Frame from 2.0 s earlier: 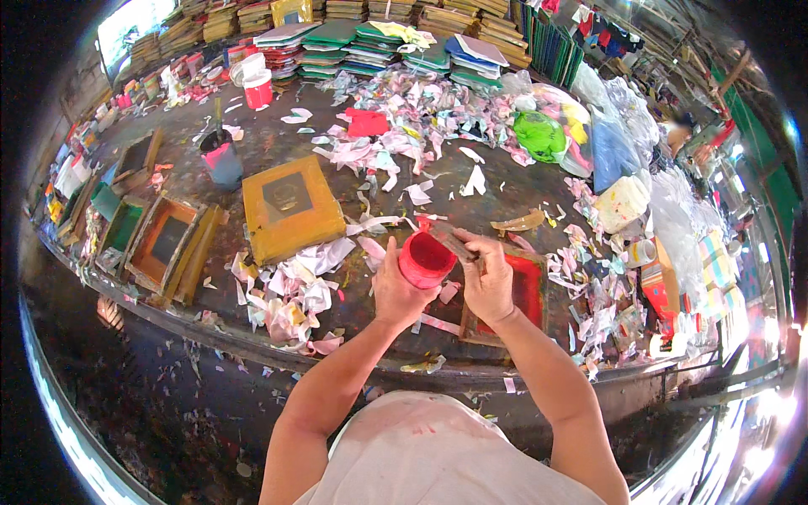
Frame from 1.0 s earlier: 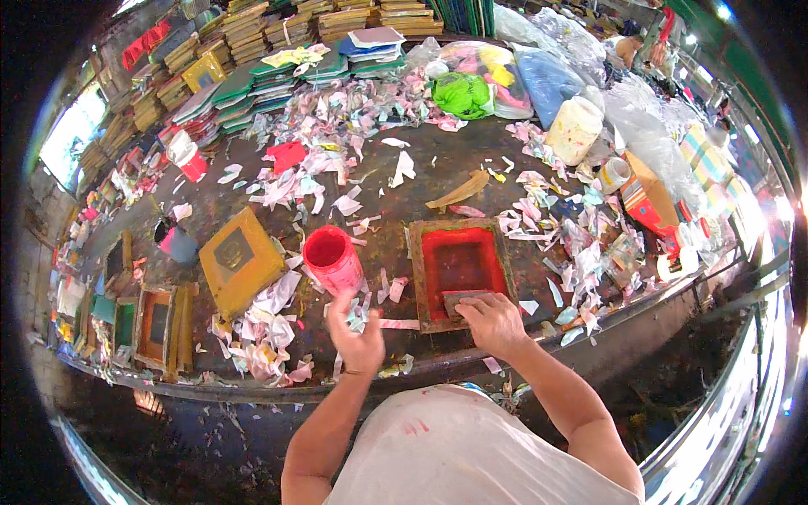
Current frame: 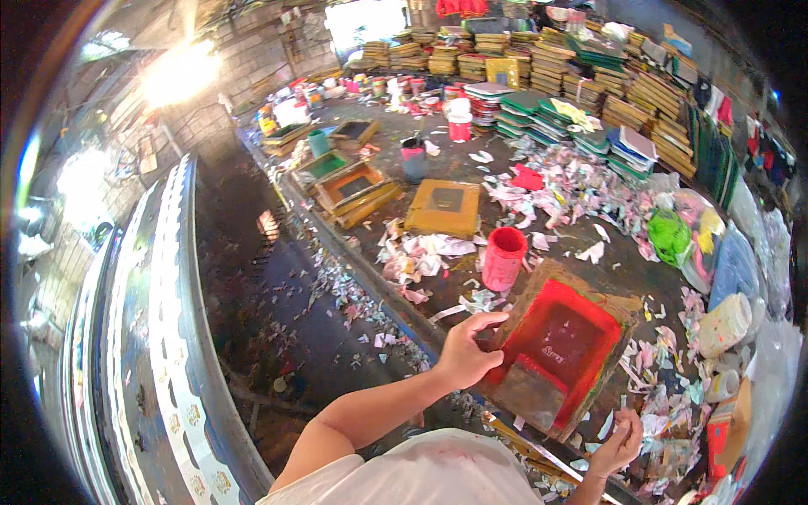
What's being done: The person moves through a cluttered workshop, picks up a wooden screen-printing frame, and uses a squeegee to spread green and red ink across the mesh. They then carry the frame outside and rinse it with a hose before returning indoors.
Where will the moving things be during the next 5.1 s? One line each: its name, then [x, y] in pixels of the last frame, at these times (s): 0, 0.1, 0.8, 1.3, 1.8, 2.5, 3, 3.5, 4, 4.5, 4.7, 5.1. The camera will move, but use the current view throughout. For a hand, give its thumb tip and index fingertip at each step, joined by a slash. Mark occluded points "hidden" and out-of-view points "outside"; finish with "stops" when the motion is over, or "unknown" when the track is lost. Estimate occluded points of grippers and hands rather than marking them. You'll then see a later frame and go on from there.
wooden squeegee: [530, 393] [489, 392] [266, 342] [256, 274] [277, 198] [322, 183] [323, 184] [320, 178] [295, 149] [280, 131] [284, 128] [289, 131]
red-inked wooden screen frame: [557, 347] [511, 344] [243, 302] [241, 239] [280, 171] [334, 169] [335, 173] [332, 163] [308, 132] [286, 121] [289, 120] [293, 126]
green-inked wooden screen frame: [323, 167] [323, 167] [323, 167] [323, 167] [323, 167] [323, 167] [323, 167] [307, 185] [283, 155] [271, 141] [277, 136] [282, 139]
left hand: [500, 354]/[505, 316] [450, 355]/[448, 317] [231, 342]/[218, 325] [227, 275]/[214, 263] [260, 191]/[258, 178] [316, 168]/[323, 159] [314, 170]/[324, 167] [306, 161]/[318, 155] [279, 140]/[288, 132] [265, 126]/[272, 122] [270, 123]/[276, 122] [274, 127]/[281, 129]
right hand: [626, 424]/[626, 413] [606, 406]/[605, 396] [318, 332]/[313, 325] [291, 262]/[291, 248] [298, 215]/[308, 197] [304, 197]/[325, 186] [319, 189]/[338, 195] [321, 184]/[340, 184] [299, 141]/[322, 140] [284, 124]/[297, 121] [286, 123]/[298, 121] [290, 126]/[301, 125]

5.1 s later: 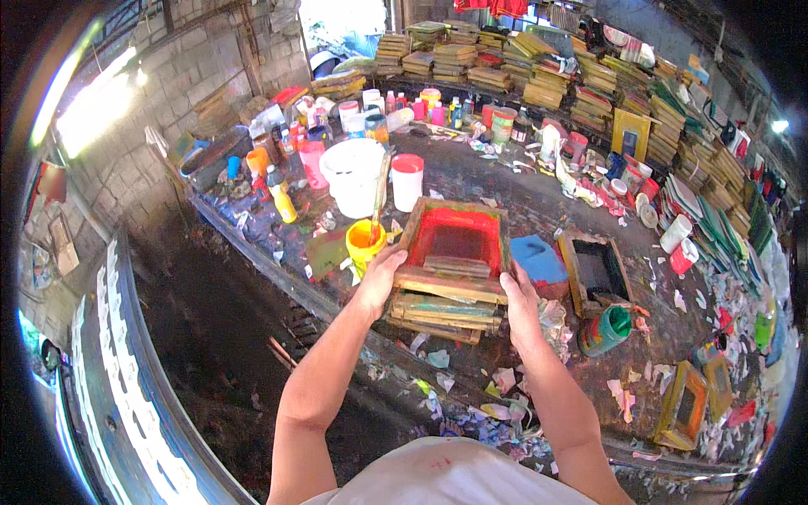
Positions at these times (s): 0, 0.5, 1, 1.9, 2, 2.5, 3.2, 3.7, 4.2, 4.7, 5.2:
wooden squeegee: [457, 266] [450, 272] [471, 269] [454, 361] [422, 363] [262, 364] [188, 294] [172, 258] [141, 259] [126, 235] [147, 201]
red-inked wooden screen frame: [457, 246] [452, 250] [465, 246] [412, 320] [374, 327] [223, 348] [164, 293] [152, 263] [131, 249] [122, 221] [145, 189]
green-inked wooden screen frame: [448, 293] [445, 298] [465, 297] hidden hidden hidden hidden hidden hidden [133, 222] [153, 189]
stack of dark-inked wooden frames: [442, 316] [441, 319] [458, 319] hidden hidden hidden hidden hidden hidden [143, 240] [160, 204]
left hand: [403, 253]/[403, 247] [378, 272]/[399, 275] [400, 277]/[407, 277] [358, 406]/[346, 374] [329, 417]/[317, 385] [208, 426]/[207, 409] [154, 338]/[157, 342] [140, 295]/[137, 302] [133, 286]/[135, 285] [131, 241]/[130, 242] [142, 221]/[139, 220]
right hand: [506, 275]/[507, 258] [513, 285]/[489, 285] [517, 288]/[497, 284] [506, 318]/[472, 313] [469, 310]/[436, 309] [281, 311]/[261, 319] [190, 269]/[186, 270] [180, 251]/[179, 253] [147, 223]/[144, 225] [140, 200]/[138, 204] [156, 172]/[158, 173]

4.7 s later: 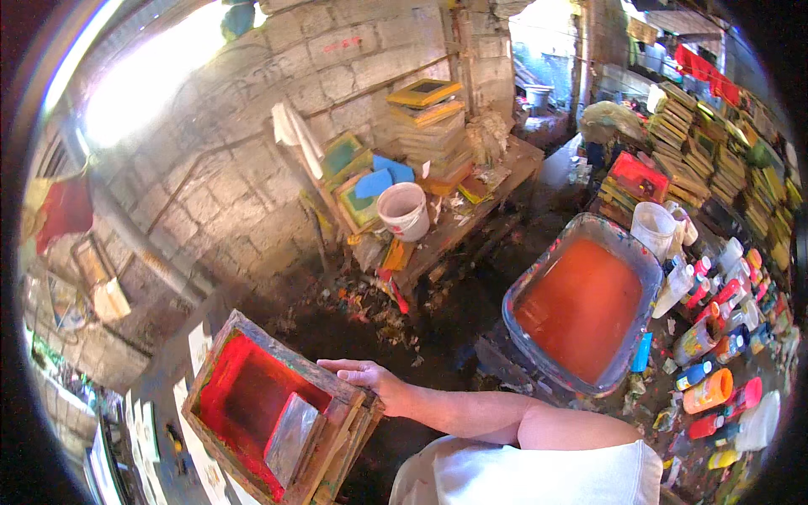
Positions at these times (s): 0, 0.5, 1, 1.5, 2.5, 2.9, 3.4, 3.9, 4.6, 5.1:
wooden squeegee: [290, 438] [305, 298] [387, 220] [466, 161] [517, 141] [523, 138] [540, 108] [539, 115] [554, 116] [547, 108]
red-inked wooden screen frame: [268, 407] [296, 268] [386, 198] [467, 147] [513, 127] [513, 125] [528, 100] [520, 110] [534, 112] [538, 101]
green-inked wooden screen frame: [338, 452] [387, 353] [433, 258] [464, 191] hidden hidden hidden hidden hidden hidden
stack of dark-inked wooden frames: [356, 454] [399, 359] [438, 267] [465, 200] hidden hidden hidden hidden hidden hidden
left hand: [308, 446]/[296, 436] [293, 341]/[281, 332] [351, 265]/[345, 250] [407, 178]/[425, 177] [472, 135]/[475, 136] [478, 148]/[484, 152] [510, 113]/[505, 115] [509, 118]/[500, 126] [528, 124]/[517, 134] [527, 118]/[517, 125]
right hand: [340, 372]/[316, 363] [352, 253]/[347, 244] [436, 202]/[433, 196] [515, 163]/[511, 157] [548, 139]/[541, 138] [546, 122]/[539, 121] [555, 99]/[547, 100] [543, 106]/[537, 110] [556, 102]/[550, 104] [564, 92]/[559, 97]

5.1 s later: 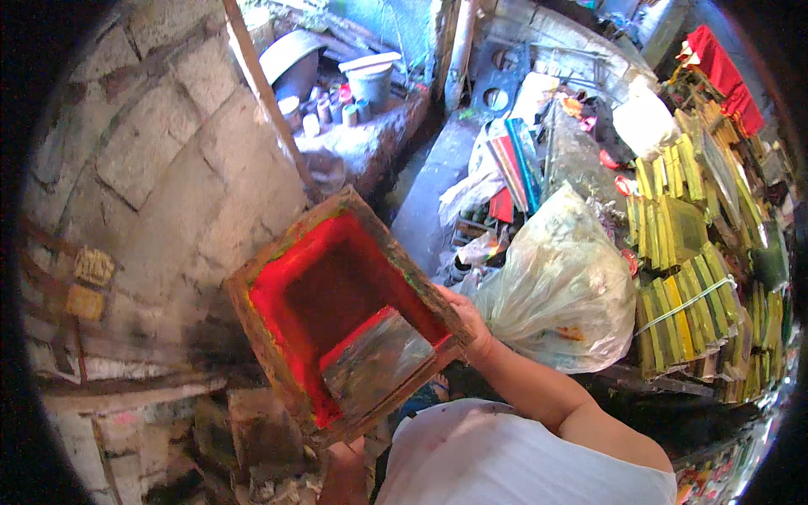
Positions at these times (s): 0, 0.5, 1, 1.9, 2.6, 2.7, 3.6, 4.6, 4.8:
wooden squeegee: [376, 362] [307, 300] [314, 215] [423, 52] [420, 23] [421, 18] [396, 27] [376, 41] [375, 39]
red-inked wooden screen frame: [343, 313] [277, 267] [292, 193] [414, 41] [410, 18] [409, 14] [383, 25] [367, 40] [368, 38]
left hand: [329, 422]/[312, 405] [293, 385]/[280, 374] [284, 323]/[276, 304] [381, 82]/[376, 85] [390, 43]/[381, 48] [394, 39]/[383, 45] [376, 46]/[366, 53] [355, 70]/[353, 76] [356, 68]/[354, 74]
right hand: [435, 295]/[412, 281] [361, 244]/[342, 235] [369, 185]/[352, 183] [468, 80]/[455, 79] [449, 41]/[439, 42] [449, 36]/[437, 35] [411, 39]/[402, 43] [389, 52]/[382, 55] [389, 51]/[384, 54]

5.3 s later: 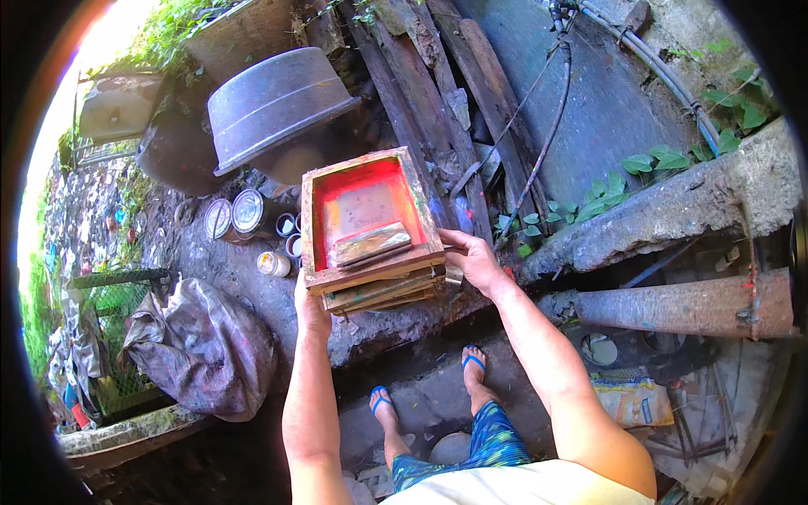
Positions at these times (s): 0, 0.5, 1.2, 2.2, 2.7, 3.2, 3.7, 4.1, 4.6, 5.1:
dark rubber hose: [533, 174] [533, 174] [561, 201] [580, 294] [616, 342] [631, 311] [662, 191] [648, 107] [626, 160] [513, 264]
left hand: [308, 269]/[316, 257] [293, 368]/[284, 359] [395, 453]/[380, 442] [375, 401]/[384, 365] [425, 297]/[442, 280] [428, 235]/[444, 225] [420, 241]/[436, 229] [414, 222]/[428, 208] [402, 182]/[419, 169] [414, 192]/[435, 185]
right hand: [440, 258]/[433, 234] [499, 257]/[495, 249] [539, 242]/[541, 237] [522, 303]/[521, 290] [570, 309]/[560, 276] [600, 181]/[598, 141] [553, 58]/[550, 52] [538, 14]/[538, 8] [501, 22]/[498, 9] [370, 146]/[360, 116]

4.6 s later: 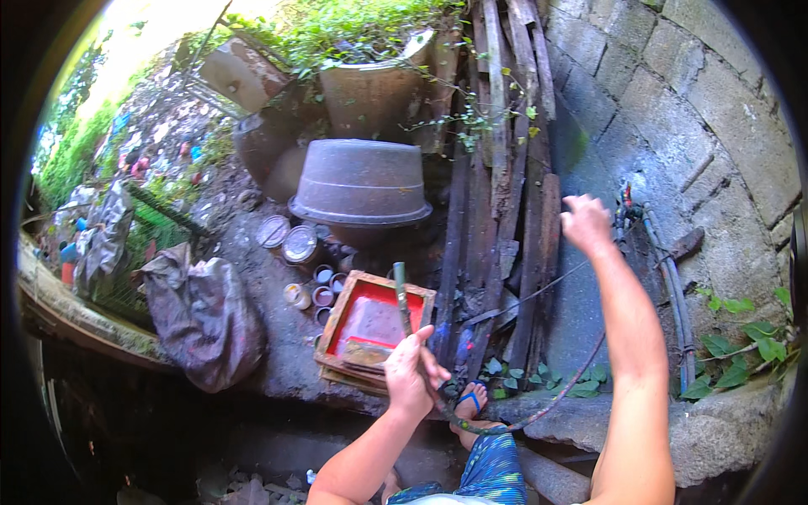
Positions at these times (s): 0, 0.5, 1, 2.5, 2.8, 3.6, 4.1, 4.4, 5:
wooden squeegee: [367, 355] [367, 355] hidden [356, 253] [351, 248] [355, 263] [350, 275] [367, 320] [347, 324]
dark rubber hose: [511, 427] [446, 414] [427, 428] [544, 429] [533, 433] [520, 481] [527, 475] [536, 465] [522, 464]
left hand: [410, 336]/[429, 328] [414, 347]/[432, 346] [394, 376]/[392, 349] [334, 234]/[325, 225] [359, 244]/[327, 235] [344, 267]/[339, 257] [340, 273]/[341, 260] [354, 330]/[363, 323] [348, 359]/[355, 347]
right hand: [565, 216]/[569, 200] [401, 302]/[407, 270] [386, 361]/[382, 330] [389, 349]/[390, 345] [384, 345]/[385, 343] [393, 389]/[393, 385] [397, 382]/[398, 375] [406, 375]/[405, 359] [366, 386]/[367, 393]

